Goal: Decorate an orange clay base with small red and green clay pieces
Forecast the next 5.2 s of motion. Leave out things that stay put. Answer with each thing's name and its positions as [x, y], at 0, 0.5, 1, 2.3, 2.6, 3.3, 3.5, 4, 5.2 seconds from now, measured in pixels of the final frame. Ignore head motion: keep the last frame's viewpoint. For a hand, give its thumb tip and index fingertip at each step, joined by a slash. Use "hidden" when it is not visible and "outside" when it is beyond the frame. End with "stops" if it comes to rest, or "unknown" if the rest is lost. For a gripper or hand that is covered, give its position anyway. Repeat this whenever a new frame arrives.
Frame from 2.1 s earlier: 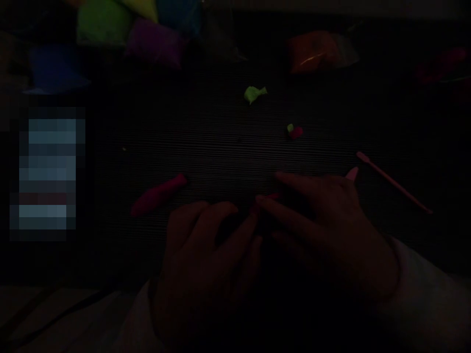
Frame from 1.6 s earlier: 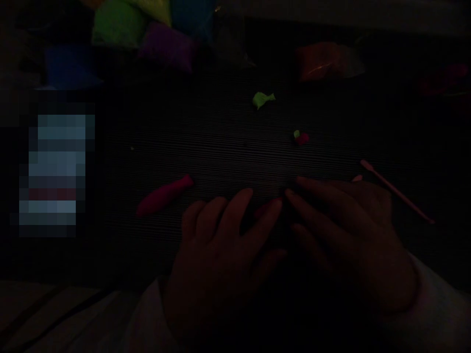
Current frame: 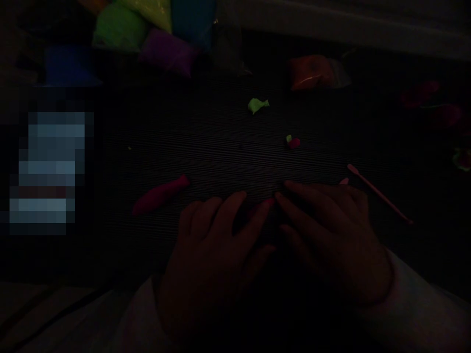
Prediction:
left hand: [262, 242]/[268, 205] [262, 242]/[267, 205] [263, 243]/[266, 207] [264, 243]/[266, 206] [259, 246]/[262, 209] [253, 247]/[254, 218] [253, 246]/[254, 216] [257, 245]/[261, 209] [255, 246]/[255, 213]
right hand: [283, 222]/[277, 199] [281, 224]/[274, 203] [281, 226]/[272, 205] [280, 227]/[273, 205] [278, 227]/[272, 205] [275, 226]/[270, 207] [276, 226]/[270, 206] [276, 227]/[270, 206] [269, 233]/[263, 210]

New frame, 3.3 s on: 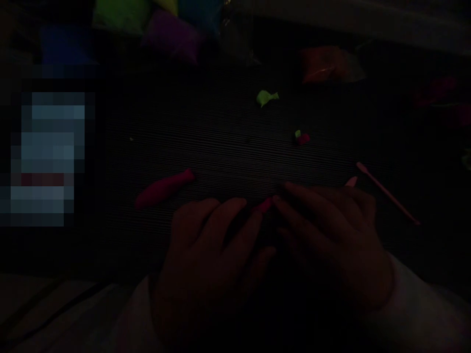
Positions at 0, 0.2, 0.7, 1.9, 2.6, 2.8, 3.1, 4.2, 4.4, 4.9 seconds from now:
small red clay piece: [265, 205] [264, 205] [262, 204] [260, 204] [258, 206] [259, 205] [257, 206] [256, 211] [255, 212] [249, 215]
left hand: [257, 244]/[259, 215] [258, 244]/[260, 213] [261, 242]/[266, 206] [260, 243]/[260, 210] [259, 244]/[260, 212] [258, 245]/[258, 212] [258, 245]/[256, 214] [247, 250]/[250, 219] [249, 251]/[252, 220] [248, 254]/[248, 229]
right hand: [280, 224]/[276, 204] [282, 223]/[275, 203] [281, 225]/[275, 203] [274, 231]/[268, 207] [277, 231]/[269, 207] [276, 230]/[268, 207] [273, 232]/[265, 210] [276, 235]/[266, 211] [272, 236]/[263, 210] [262, 243]/[254, 217]

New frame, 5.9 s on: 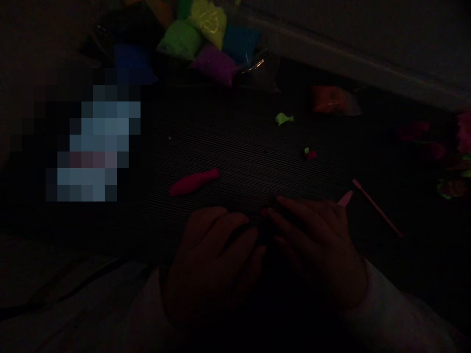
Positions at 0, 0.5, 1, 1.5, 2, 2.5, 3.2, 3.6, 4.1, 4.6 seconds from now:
small red clay piece: [264, 212] [259, 217] [258, 221] [256, 224] [296, 212] [268, 197] [268, 196] [265, 192] [277, 191] [282, 189]
left hand: [255, 246]/[255, 235] [257, 243]/[257, 233] [256, 249]/[258, 239] [252, 244]/[258, 247] [247, 242]/[255, 244] [249, 239]/[257, 236] [247, 241]/[258, 238] [247, 241]/[256, 238] [248, 240]/[256, 237] [246, 240]/[256, 234]
right hand: [276, 234]/[267, 213] [270, 241]/[259, 221] [272, 246]/[260, 233] [259, 225]/[255, 219] [294, 221]/[292, 212] [272, 204]/[268, 200] [276, 203]/[273, 193] [266, 202]/[262, 189] [280, 198]/[275, 192] [284, 197]/[281, 189]

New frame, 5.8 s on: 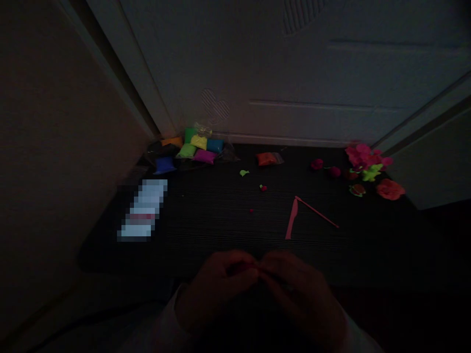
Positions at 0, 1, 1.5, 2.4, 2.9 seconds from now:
long red clay roll: [243, 267] [201, 217] [195, 215] stops
small red clay piece: hidden [268, 241] [258, 249] hidden hidden
left hand: [257, 271]/[262, 273] [204, 223]/[206, 212] [211, 231]/[212, 217] [203, 228]/[202, 215] [204, 227]/[202, 215]
right hand: [264, 275]/[249, 267] [270, 242]/[268, 241] [257, 247]/[260, 250] [255, 264]/[251, 243] [254, 279]/[256, 243]

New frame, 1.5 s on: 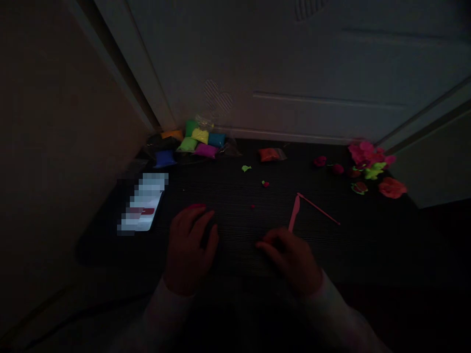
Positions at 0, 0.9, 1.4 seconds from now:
left hand: [212, 226]/[214, 212] [204, 223]/[203, 210] [205, 222]/[203, 210]
right hand: [258, 243]/[262, 245] [256, 259]/[252, 238] [255, 274]/[257, 239]

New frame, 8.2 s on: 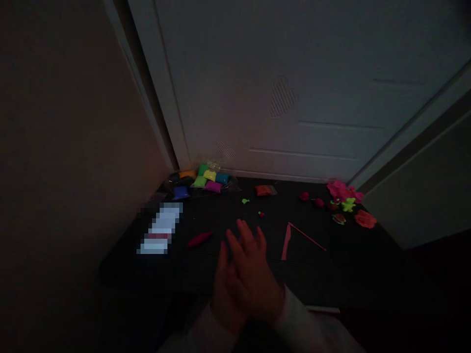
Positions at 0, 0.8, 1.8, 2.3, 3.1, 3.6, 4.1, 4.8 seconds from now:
left hand: [234, 263]/[239, 236] [236, 241]/[260, 240] [205, 249]/[216, 242] stops
right hand: [215, 288]/[219, 239] [258, 289]/[253, 275] [263, 298]/[256, 266] [261, 299]/[253, 265] [260, 290]/[255, 256] [259, 291]/[253, 257] [257, 290]/[251, 256] [256, 290]/[248, 256]

